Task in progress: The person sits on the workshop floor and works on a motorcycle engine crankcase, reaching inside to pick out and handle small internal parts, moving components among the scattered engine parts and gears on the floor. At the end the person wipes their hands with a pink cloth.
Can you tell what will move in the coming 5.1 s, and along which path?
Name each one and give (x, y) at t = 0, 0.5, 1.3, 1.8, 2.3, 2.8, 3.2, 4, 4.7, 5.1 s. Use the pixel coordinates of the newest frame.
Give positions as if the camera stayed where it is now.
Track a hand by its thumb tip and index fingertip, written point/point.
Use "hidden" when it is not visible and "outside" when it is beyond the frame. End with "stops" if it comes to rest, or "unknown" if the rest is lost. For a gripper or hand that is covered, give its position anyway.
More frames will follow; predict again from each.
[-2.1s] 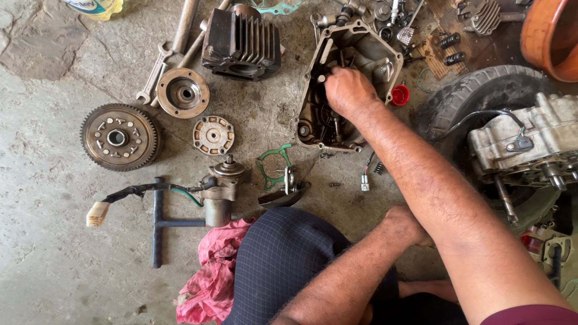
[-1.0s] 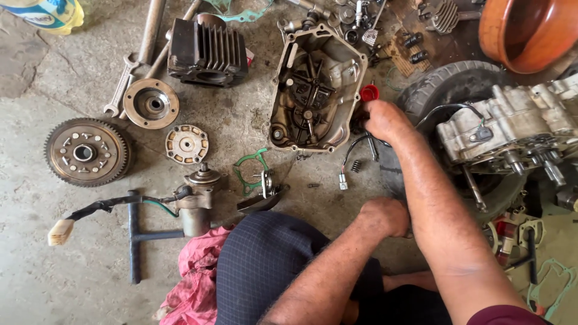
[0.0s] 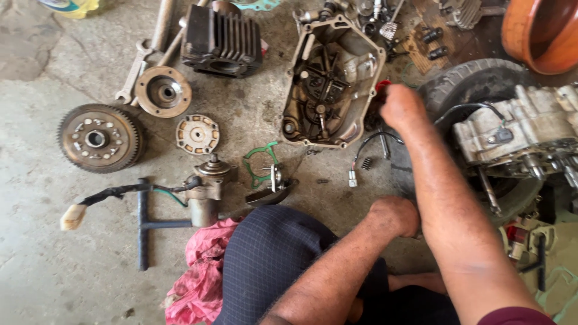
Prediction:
left hand: (416, 232)/(409, 219) (421, 239)/(419, 214) (424, 238)/(420, 214) (425, 240)/(420, 212) (421, 238)/(415, 213) (411, 235)/(405, 218) (411, 235)/(407, 220) (422, 239)/(416, 211) stops
right hand: (386, 106)/(386, 96) (331, 86)/(327, 87) (318, 102)/(325, 99) (312, 104)/(313, 100) (356, 65)/(355, 56) (379, 117)/(382, 111) (383, 113)/(384, 111) (342, 103)/(347, 107) (337, 109)/(339, 113) (333, 108)/(335, 112)

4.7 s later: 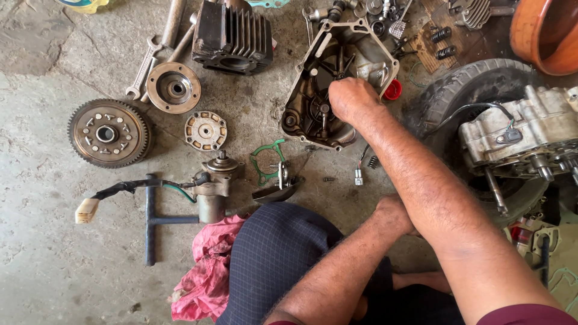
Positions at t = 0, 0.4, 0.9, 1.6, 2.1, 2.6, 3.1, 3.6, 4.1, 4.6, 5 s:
left hand: (429, 238)/(422, 209) (429, 236)/(423, 208) (429, 233)/(423, 213) (419, 236)/(411, 216) (421, 231)/(415, 216) (430, 241)/(426, 212) stops
right hand: (347, 105)/(349, 110) (343, 104)/(345, 108) (374, 71)/(379, 68) (384, 119)/(395, 117) (405, 99)/(402, 101) (363, 89)/(359, 89) (355, 91)/(359, 95) (359, 86)/(363, 88) (352, 92)/(355, 97) (349, 93)/(353, 97) (345, 94)/(349, 95)

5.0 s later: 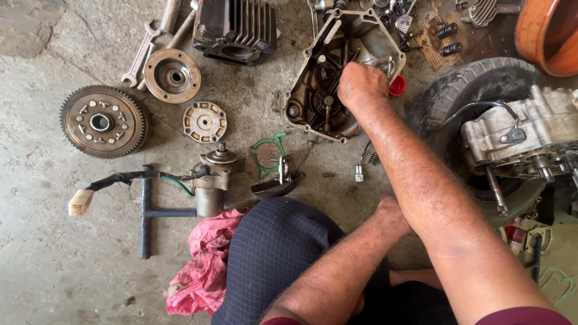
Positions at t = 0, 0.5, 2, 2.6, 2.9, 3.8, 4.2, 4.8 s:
left hand: (431, 236)/(426, 209) (430, 234)/(425, 207) (427, 240)/(417, 220) (426, 239)/(417, 218) (414, 234)/(410, 218) (416, 233)/(411, 218) (413, 237)/(407, 218) (410, 237)/(404, 224)
right hand: (348, 90)/(353, 92) (354, 89)/(358, 93) (347, 98)/(339, 89) (417, 52)/(414, 50) (387, 115)/(389, 112) (378, 104)/(376, 103) (368, 112)/(364, 110) (366, 112)/(363, 106)

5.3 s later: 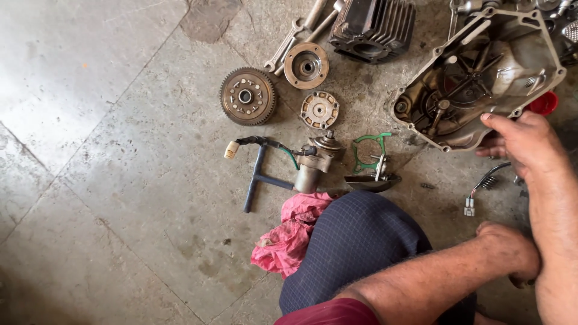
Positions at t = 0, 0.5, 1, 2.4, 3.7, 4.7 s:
metal crankcase cover: (475, 79) outside stops
pink cloth: (289, 234) (289, 234) (289, 234) (261, 186) outside outside
left hand: (519, 284)/(516, 265) (529, 288)/(514, 264) (543, 265)/(515, 236) (234, 184)/(235, 163) outside (510, 314)/(532, 291)
right hand: (487, 118)/(485, 117) outside outside outside outside/(523, 324) unknown

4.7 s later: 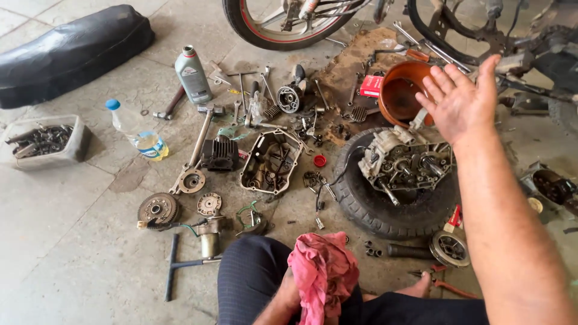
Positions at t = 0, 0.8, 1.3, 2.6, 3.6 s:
pink cloth: (322, 274) (321, 279) (329, 280) (368, 266) (337, 224)
left hand: (328, 259)/(333, 244) (342, 271)/(343, 246) (345, 281)/(346, 252) (345, 297)/(339, 257) (334, 222)/(339, 197)
right hand: (497, 65)/(445, 71) (414, 190)/(411, 166) (413, 184)/(410, 159) (405, 239)/(368, 213) (373, 232)/(334, 216)

